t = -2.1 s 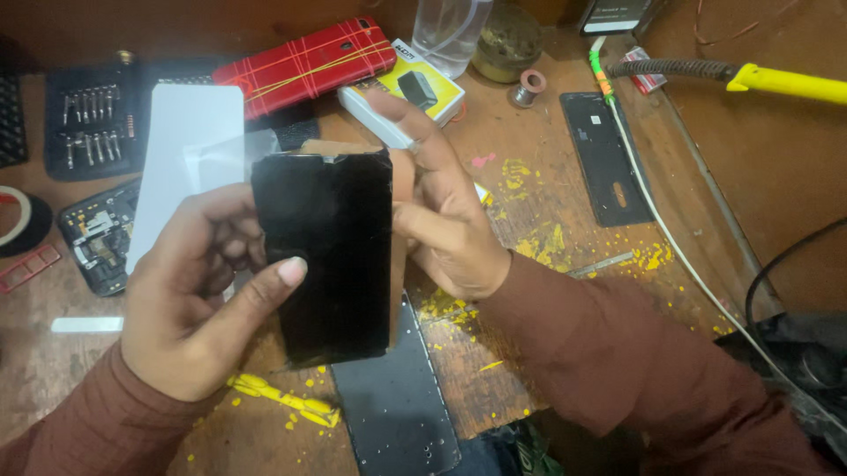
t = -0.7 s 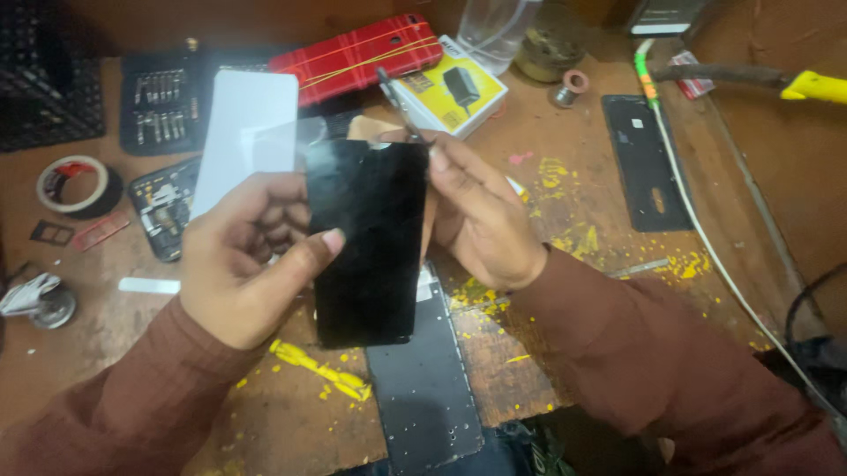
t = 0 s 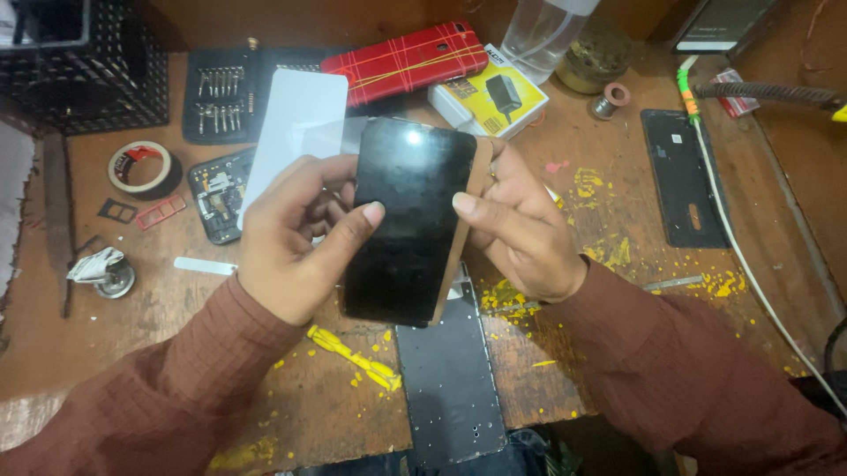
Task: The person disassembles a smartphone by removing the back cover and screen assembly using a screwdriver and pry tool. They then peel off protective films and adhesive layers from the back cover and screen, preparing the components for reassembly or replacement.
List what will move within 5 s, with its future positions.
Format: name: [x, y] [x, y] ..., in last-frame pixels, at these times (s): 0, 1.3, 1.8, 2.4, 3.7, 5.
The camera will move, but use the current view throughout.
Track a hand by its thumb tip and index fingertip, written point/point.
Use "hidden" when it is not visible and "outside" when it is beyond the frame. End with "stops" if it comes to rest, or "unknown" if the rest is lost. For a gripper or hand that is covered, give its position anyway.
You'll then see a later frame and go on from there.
phone screen assembly with silver metal backing: [410, 222] [478, 180] [497, 198] [514, 231] [476, 273] [452, 316]
small white adhesive strip: hidden hidden hidden [492, 124] [451, 201] [436, 246]
left hand: [371, 217]/[369, 173] [426, 260]/[409, 240] [423, 290]/[423, 236] [477, 376]/[481, 277] [419, 257]/[368, 165] [401, 259]/[367, 202]
right hand: [465, 205]/[449, 136] [483, 221]/[495, 119] [455, 272]/[434, 187] [566, 276]/[424, 176] [532, 319]/[402, 231] [512, 356]/[417, 332]

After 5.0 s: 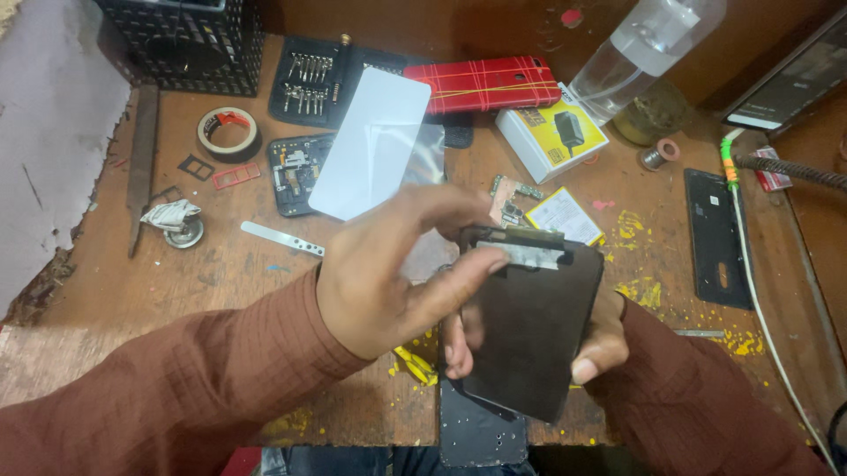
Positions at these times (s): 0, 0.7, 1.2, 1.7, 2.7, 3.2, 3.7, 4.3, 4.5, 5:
phone screen assembly with silver metal backing: [527, 324] [496, 303] [500, 302] [501, 302] [499, 299] [503, 293] [492, 303] stops
small white adhesive strip: [521, 255] [499, 239] [500, 239] [490, 243] [505, 235] [504, 226] [488, 236] stops
left hand: [488, 262]/[475, 203] [476, 253]/[481, 194] [464, 247]/[493, 214] [437, 239]/[489, 215] [475, 237]/[470, 190] [463, 232]/[476, 194] [472, 253]/[471, 190] [463, 259]/[472, 210] [452, 246]/[468, 208] [453, 249]/[458, 219]
right hand: [578, 372]/[475, 334] [516, 295]/[461, 269] [517, 290]/[454, 284] [519, 287]/[449, 268] [531, 240]/[501, 228] [540, 228]/[508, 211] [520, 242]/[498, 248] stops

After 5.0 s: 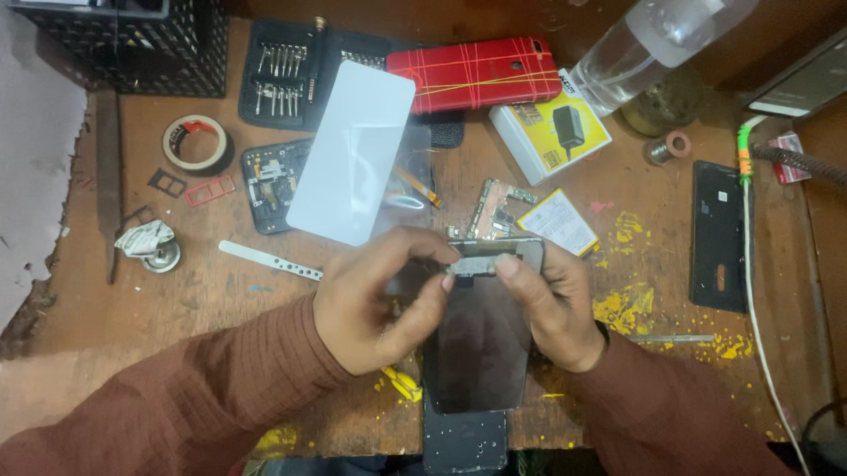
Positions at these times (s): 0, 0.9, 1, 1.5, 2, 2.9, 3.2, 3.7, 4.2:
phone screen assembly with silver metal backing: [482, 327] [485, 327] [490, 324] [496, 330] [501, 333] stops
left hand: [440, 283]/[445, 254] [435, 272]/[447, 252] [436, 277]/[450, 252] [424, 314]/[443, 254] [420, 298]/[451, 258] [432, 303]/[447, 259] [426, 307]/[448, 256] [436, 297]/[448, 255] [439, 290]/[449, 252]
right hand: [509, 262]/[489, 261] [521, 248]/[504, 269] [522, 246]/[502, 264] [516, 243]/[486, 253] [514, 243]/[490, 257] [508, 244]/[502, 271] [509, 243]/[497, 263] [505, 244]/[502, 269] [490, 280]/[467, 248]

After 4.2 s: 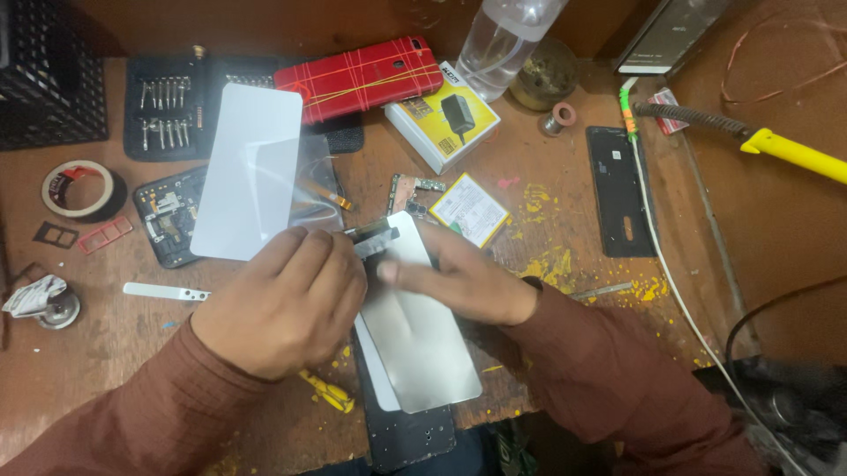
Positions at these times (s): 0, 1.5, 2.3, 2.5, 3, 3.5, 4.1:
small white adhesive strip: [376, 243] [390, 255] stops
left hand: [339, 290]/[342, 251] [344, 308]/[361, 256] [356, 298]/[366, 257] [361, 298]/[365, 257] [343, 302]/[360, 250] [346, 301]/[360, 253] [362, 276]/[359, 248]
right hand: [391, 271]/[369, 243] [383, 287]/[377, 248] [385, 289]/[377, 250] [384, 290]/[376, 253] [393, 280]/[379, 244] [398, 273]/[385, 233] [392, 279]/[385, 233]

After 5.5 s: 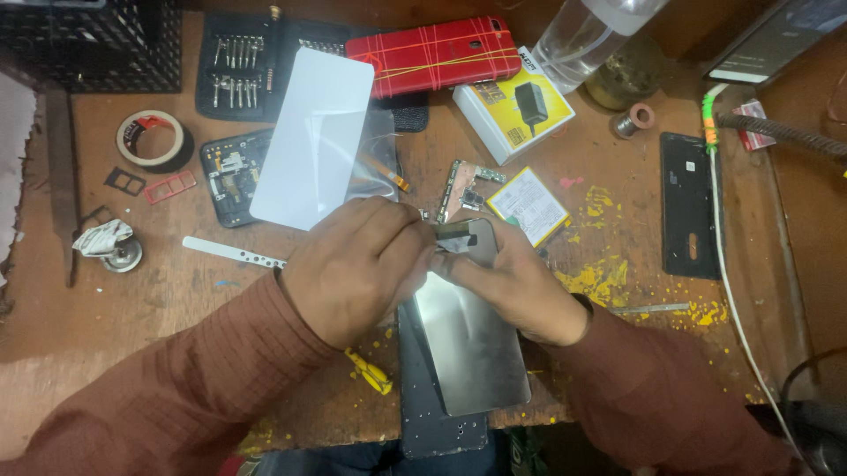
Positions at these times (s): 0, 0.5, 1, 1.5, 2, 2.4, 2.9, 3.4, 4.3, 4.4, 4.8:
left hand: [423, 262]/[427, 233] [421, 249]/[413, 229] [430, 257]/[427, 234] [431, 246]/[424, 228] [434, 242]/[433, 224] [441, 244]/[432, 222] [433, 243]/[430, 223] [412, 247]/[438, 222] [426, 244]/[433, 225] stops

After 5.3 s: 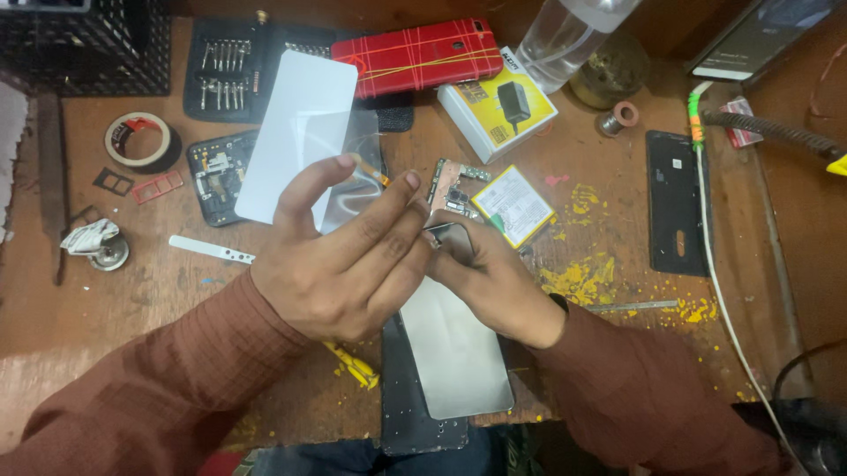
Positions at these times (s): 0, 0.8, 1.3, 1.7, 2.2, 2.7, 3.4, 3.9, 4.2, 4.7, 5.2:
phone screen assembly with silver metal backing: [453, 323] [447, 289] [443, 285] [444, 284] [446, 285] [442, 291] [444, 292] [456, 280] [455, 281] [448, 282] [447, 289]
small white adhesive strip: hidden [456, 278] [439, 266] [438, 264] [443, 274] [445, 245] [444, 242] [459, 227] [460, 231] [453, 236] [444, 240]
left hand: [416, 246]/[413, 235] [412, 293]/[424, 270] [404, 278]/[412, 257] [401, 275]/[409, 252] [400, 265]/[391, 251] [408, 255]/[418, 260] [402, 254]/[423, 246] [395, 252]/[437, 217] [395, 248]/[443, 216] [376, 250]/[439, 218] [373, 252]/[433, 223]
right hand: [421, 259]/[414, 240] [458, 229]/[435, 213] [488, 204]/[445, 186] [484, 204]/[448, 186] [482, 202]/[447, 202] [475, 212]/[449, 209] [475, 212]/[446, 213] [496, 198]/[458, 185] [485, 232]/[458, 193] [480, 245]/[458, 207] [459, 249]/[448, 206]

